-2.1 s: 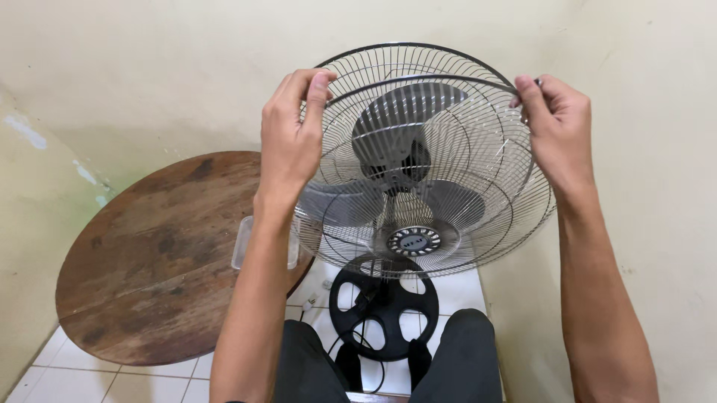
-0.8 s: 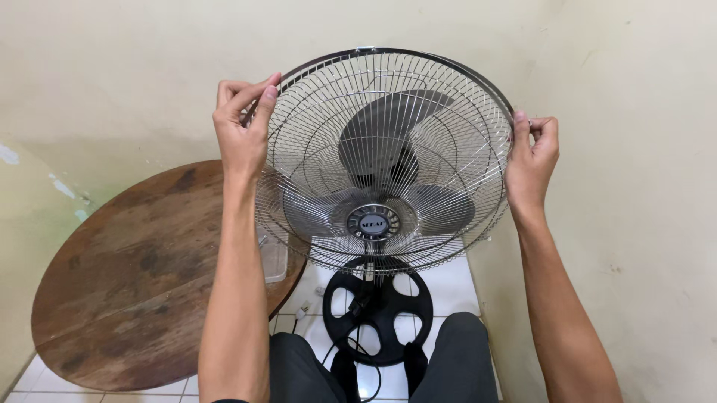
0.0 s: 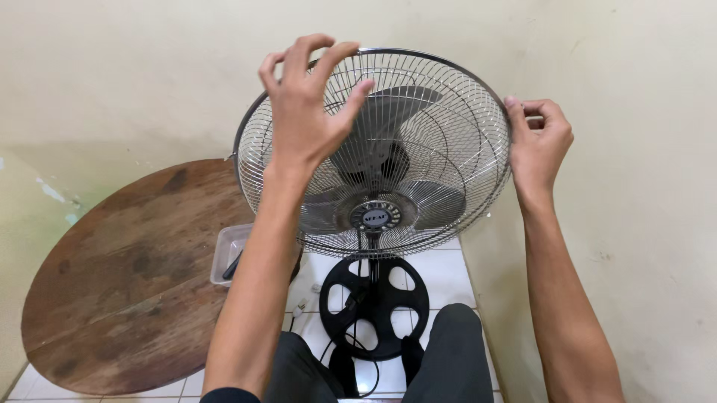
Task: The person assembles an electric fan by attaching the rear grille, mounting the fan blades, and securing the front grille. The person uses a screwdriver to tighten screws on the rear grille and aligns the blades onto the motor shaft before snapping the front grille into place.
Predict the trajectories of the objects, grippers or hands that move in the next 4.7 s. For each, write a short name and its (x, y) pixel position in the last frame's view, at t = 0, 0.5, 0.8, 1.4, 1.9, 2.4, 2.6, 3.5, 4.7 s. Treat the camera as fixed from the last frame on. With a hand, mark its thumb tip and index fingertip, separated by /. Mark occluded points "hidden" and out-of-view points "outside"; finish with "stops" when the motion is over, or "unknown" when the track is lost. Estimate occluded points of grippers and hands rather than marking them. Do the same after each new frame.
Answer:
round wire front fan grille with logo badge: (375, 166) (372, 161) (371, 163) (368, 166) (371, 161) (368, 164) (371, 162) (368, 155) (365, 149)
left hand: (368, 87)/(354, 55) (458, 85)/(437, 45) (462, 84)/(440, 46) (466, 79)/(442, 48) (424, 98)/(419, 47) (257, 163)/(227, 139) (259, 168)/(227, 142) (253, 180)/(233, 158) (434, 128)/(464, 90)
right hand: (511, 99)/(516, 111) (522, 108)/(519, 104) (518, 111)/(519, 102) (505, 109)/(504, 92) (441, 168)/(512, 83) (383, 118)/(406, 51) (256, 105)/(255, 72) (251, 96)/(246, 85) (527, 176)/(500, 169)

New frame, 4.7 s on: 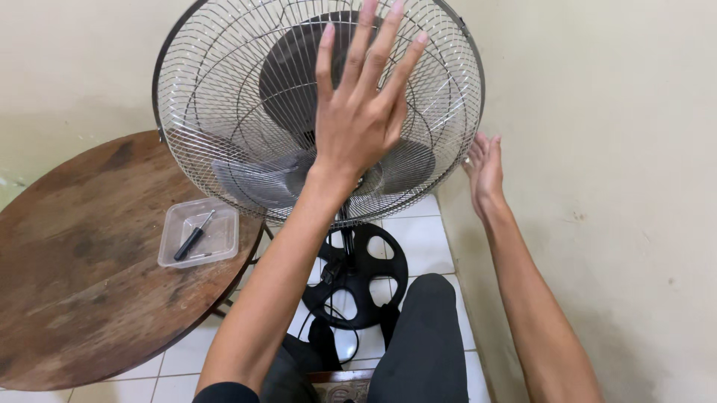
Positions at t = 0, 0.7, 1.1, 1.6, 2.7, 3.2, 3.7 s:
round wire front fan grille with logo badge: (323, 112) (321, 112) (320, 117) (331, 125) (318, 130) (310, 125) (301, 140)
left hand: (392, 84)/(421, 36) (397, 92)/(427, 49) (356, 143)/(355, 100) (219, 220)/(225, 205) (164, 154)/(164, 132) (188, 157)/(155, 139) (230, 174)/(182, 152)
right hand: (500, 135)/(474, 128) (411, 188)/(460, 142) (414, 188)/(441, 164) (417, 196)/(412, 188) (413, 199)/(454, 170) (409, 191)/(458, 156) (349, 215)/(371, 163)

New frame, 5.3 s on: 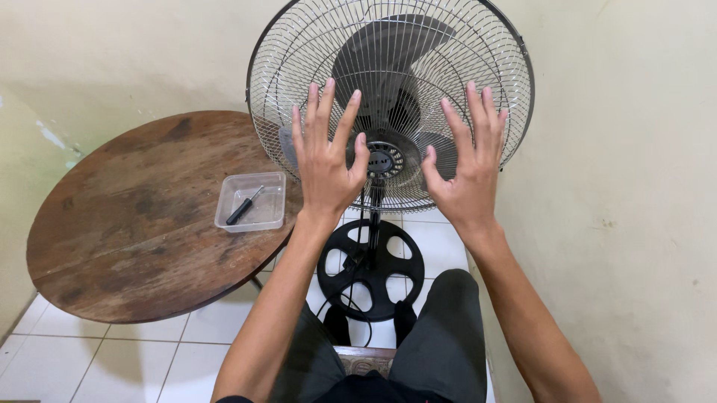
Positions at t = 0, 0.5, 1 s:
right hand: (432, 149)/(446, 103) (645, 242)/(692, 218) (711, 358)/outside

